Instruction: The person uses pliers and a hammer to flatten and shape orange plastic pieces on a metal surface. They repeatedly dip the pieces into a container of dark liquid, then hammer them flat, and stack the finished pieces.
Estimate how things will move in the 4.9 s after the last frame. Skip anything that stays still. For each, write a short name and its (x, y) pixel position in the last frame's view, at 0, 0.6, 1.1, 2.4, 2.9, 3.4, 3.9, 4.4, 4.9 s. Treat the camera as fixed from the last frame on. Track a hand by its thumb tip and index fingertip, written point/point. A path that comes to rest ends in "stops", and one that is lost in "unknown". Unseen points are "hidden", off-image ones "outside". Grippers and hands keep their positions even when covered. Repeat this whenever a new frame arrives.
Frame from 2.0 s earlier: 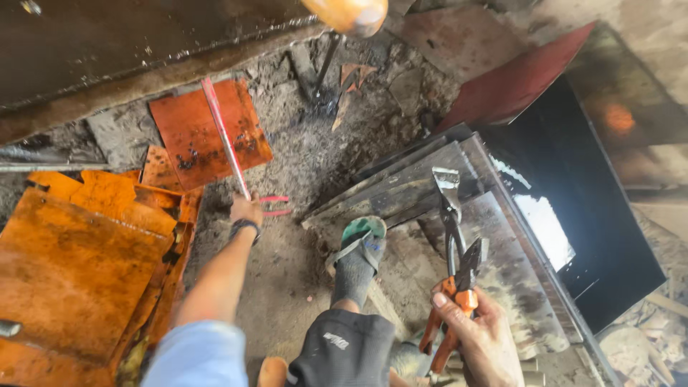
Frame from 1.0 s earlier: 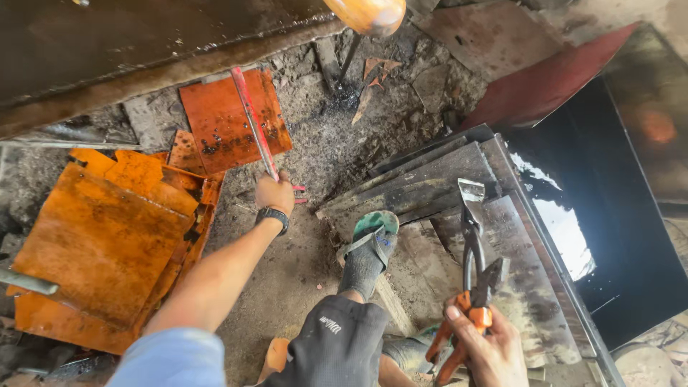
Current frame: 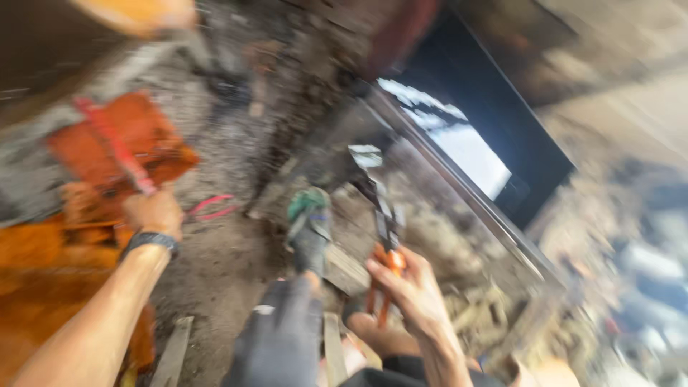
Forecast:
long red metal bar: (118, 153) hidden hidden hidden hidden hidden (67, 148) stops
orange-handled pliers: (388, 269) (347, 216) hidden hidden hidden (396, 188) (104, 301) (1, 334) outside
black flat-jawed metal tongs: (377, 199) (360, 205) hidden hidden hidden hidden (407, 173) (390, 152) (340, 146)
left hand: (170, 189)/(172, 209) (272, 185)/(264, 189) (322, 193)/(319, 191) unknown
right hand: (370, 268)/(367, 263) (340, 224)/(334, 206) (359, 196)/(356, 185) (369, 235)/(368, 233) (337, 243)/(351, 242) (487, 292)/(483, 288) (404, 183)/(391, 191) (377, 156)/(374, 166) (337, 157)/(344, 165)

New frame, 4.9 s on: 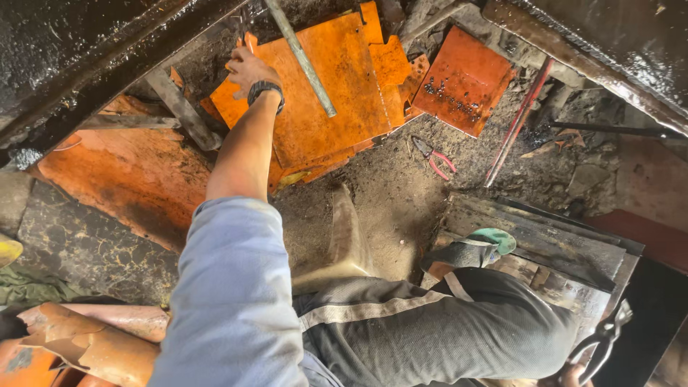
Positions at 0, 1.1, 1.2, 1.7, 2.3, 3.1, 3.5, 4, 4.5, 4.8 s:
orange-handled pliers: (247, 43) (240, 45) (242, 46) (244, 55) (237, 48) (232, 43) (244, 55) (361, 166) (397, 209) (392, 193)
black flat-jawed metal tongs: (601, 341) (454, 160) (412, 149) (399, 149) (411, 148) (409, 149) (424, 149) (437, 174) (418, 201) (404, 224)
left hand: (261, 67)/(231, 51) (255, 58)/(237, 58) (255, 55)/(240, 58) (247, 67)/(233, 68) (249, 66)/(223, 46) (234, 56)/(216, 53) (249, 65)/(234, 51) (372, 171)/(373, 170) (423, 207)/(421, 205) (403, 198)/(403, 200)
right hand: (589, 342)/(572, 342) (446, 213)/(444, 206) (415, 203)/(412, 197) (403, 200)/(400, 196) (409, 198)/(406, 197) (407, 195)/(403, 194) (416, 196)/(409, 198) (425, 226)/(425, 223) (415, 255)/(430, 240) (388, 263)/(408, 235)

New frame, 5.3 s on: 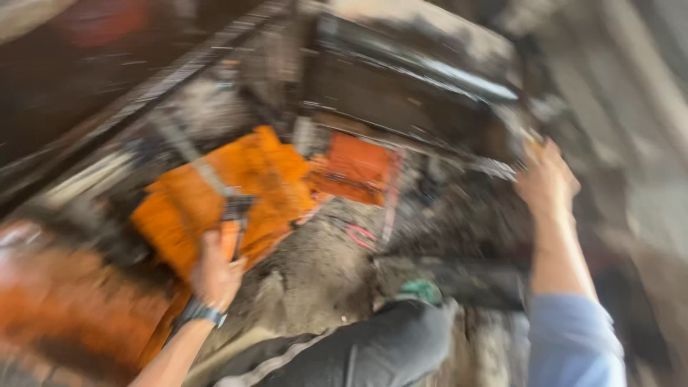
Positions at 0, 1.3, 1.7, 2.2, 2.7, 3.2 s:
orange-handled pliers: (229, 236) (269, 270) stops
black flat-jawed metal tongs: (239, 226) (258, 281) stops
machete with wooden handle: (522, 118) (284, 212) (282, 212) (280, 214) (283, 214) (266, 204)
left hand: (241, 259)/(221, 241) (271, 292)/(250, 268) stops
right hand: (516, 167)/(533, 138) (366, 283)/(373, 276) (367, 282)/(373, 276) (366, 286)/(369, 281) (368, 285)/(373, 281) (346, 264)/(349, 257)

